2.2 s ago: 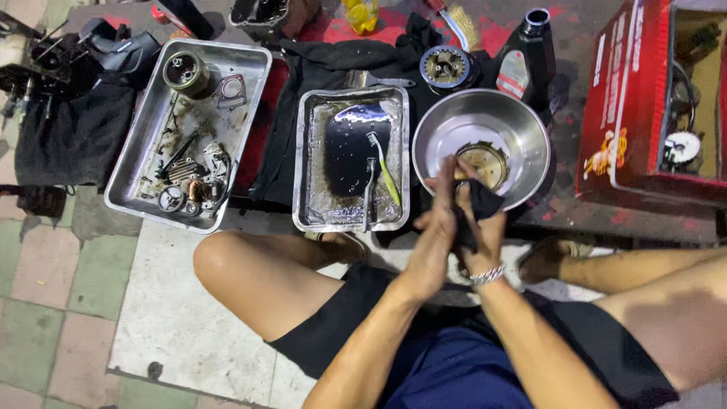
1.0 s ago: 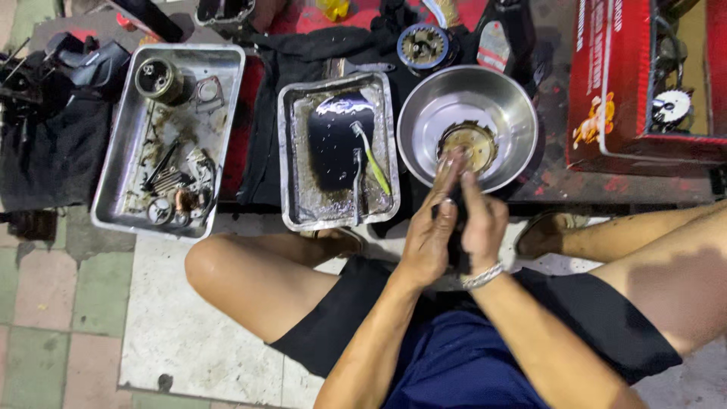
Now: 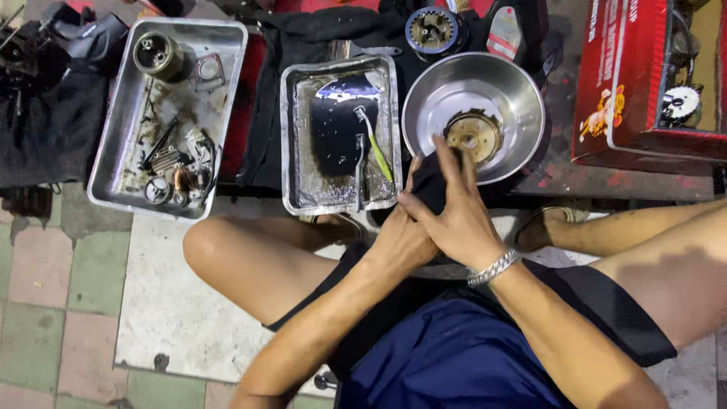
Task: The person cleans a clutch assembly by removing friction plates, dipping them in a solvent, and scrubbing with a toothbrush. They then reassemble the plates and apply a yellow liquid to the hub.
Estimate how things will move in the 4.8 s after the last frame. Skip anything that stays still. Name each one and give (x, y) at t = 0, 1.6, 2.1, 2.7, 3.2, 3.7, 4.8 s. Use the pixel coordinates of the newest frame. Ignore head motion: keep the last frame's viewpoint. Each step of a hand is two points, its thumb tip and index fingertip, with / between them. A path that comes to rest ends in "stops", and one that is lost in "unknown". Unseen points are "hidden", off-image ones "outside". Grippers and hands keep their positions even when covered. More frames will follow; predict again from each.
plastic bottle with yellow label: outside outside outside (503, 102) (551, 201) (527, 197) (549, 178)
green and white toothbrush: (376, 145) (376, 145) (376, 145) (376, 145) (376, 145) (368, 131) (320, 138)
tan bottle cap: hidden hidden hidden hidden hidden (537, 168) (565, 137)
left hand: (437, 230)/(445, 203) (290, 84)/(267, 71) outside (528, 12)/outside (564, 184)/(576, 147) (385, 155)/(370, 158) (320, 143)/(310, 148)
right hand: (422, 188)/(441, 139) (424, 202)/(423, 183) (467, 157)/(466, 138) (473, 177)/(535, 82) (504, 241)/(520, 192) (495, 223)/(506, 198) (519, 195)/(549, 162)

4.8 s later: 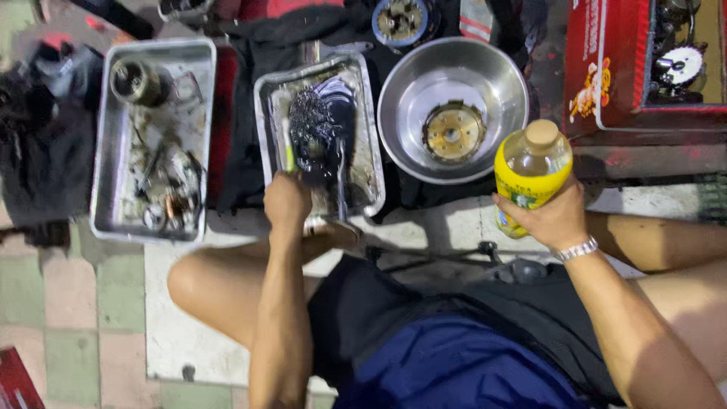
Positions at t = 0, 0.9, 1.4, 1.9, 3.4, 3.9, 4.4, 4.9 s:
plastic bottle with yellow label: (532, 176) (530, 174) (511, 180) (484, 205) (500, 183) (500, 175) stops
green and white toothbrush: (291, 157) (294, 140) (401, 134) (407, 120) stops
tan bottle cap: (542, 134) (546, 127) (505, 141) (465, 188) hidden (467, 133) hidden hidden
left hand: (292, 162)/(284, 166) (302, 169)/(295, 165) (398, 156)/(383, 145) (468, 202)/(475, 173) (500, 155)/(475, 145) (480, 148)/(480, 135) (456, 128)/(443, 146) (436, 126)/(426, 145)
right hand: (497, 200)/(527, 162) (490, 201)/(523, 160) (494, 209)/(527, 151) (487, 233)/(494, 173) (487, 200)/(507, 161) (492, 207)/(517, 153) (497, 205)/(509, 152) (501, 205)/(514, 153)

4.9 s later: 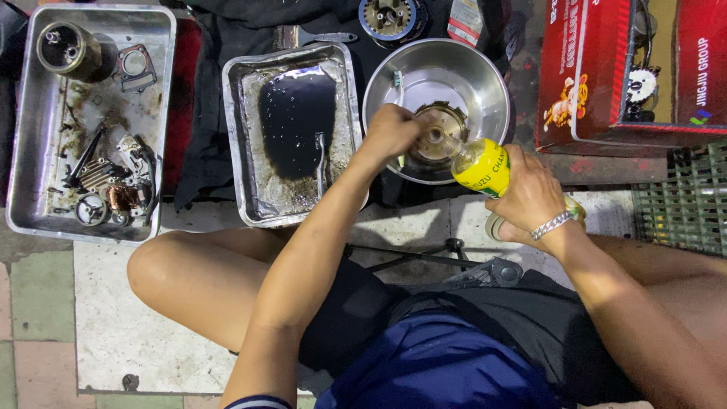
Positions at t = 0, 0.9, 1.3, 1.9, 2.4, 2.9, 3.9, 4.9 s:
plastic bottle with yellow label: (486, 169) (492, 167) (494, 166) (494, 165) (494, 165) (494, 166) (471, 179) (467, 199)
left hand: (432, 119)/(419, 138) (390, 107)/(389, 132) (391, 107)/(390, 132) (396, 112)/(391, 138) (396, 114)/(392, 135) (400, 132)/(404, 123) (463, 167)/(463, 146) (451, 184)/(444, 167)
right hand: (491, 201)/(507, 150) (503, 202)/(514, 151) (505, 201)/(517, 151) (506, 201)/(517, 151) (505, 202)/(518, 152) (502, 202)/(516, 152) (471, 210)/(491, 157) (469, 230)/(471, 170)

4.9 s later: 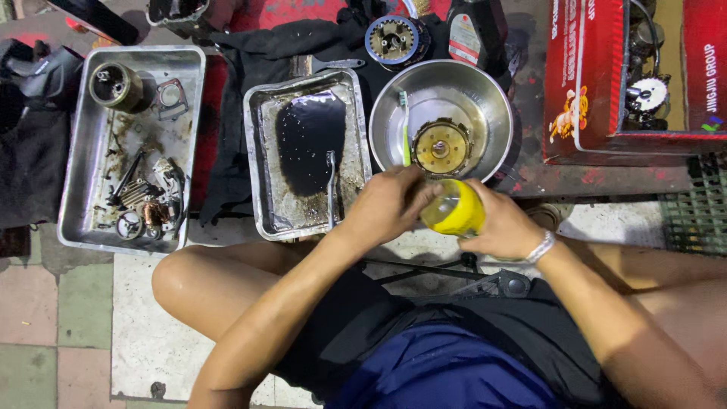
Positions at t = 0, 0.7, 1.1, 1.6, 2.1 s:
plastic bottle with yellow label: (454, 209) (448, 207) (363, 90) (287, 4) hidden
tan bottle cap: hidden (420, 182) (349, 25) hidden hidden
left hand: (433, 194)/(428, 179) (433, 190)/(417, 170) (391, 160)/(360, 117) outside unknown
right hand: (462, 240)/(463, 181) (444, 239)/(441, 178) (347, 142)/(361, 79) (429, 165)/(432, 148) (417, 188)/(423, 179)

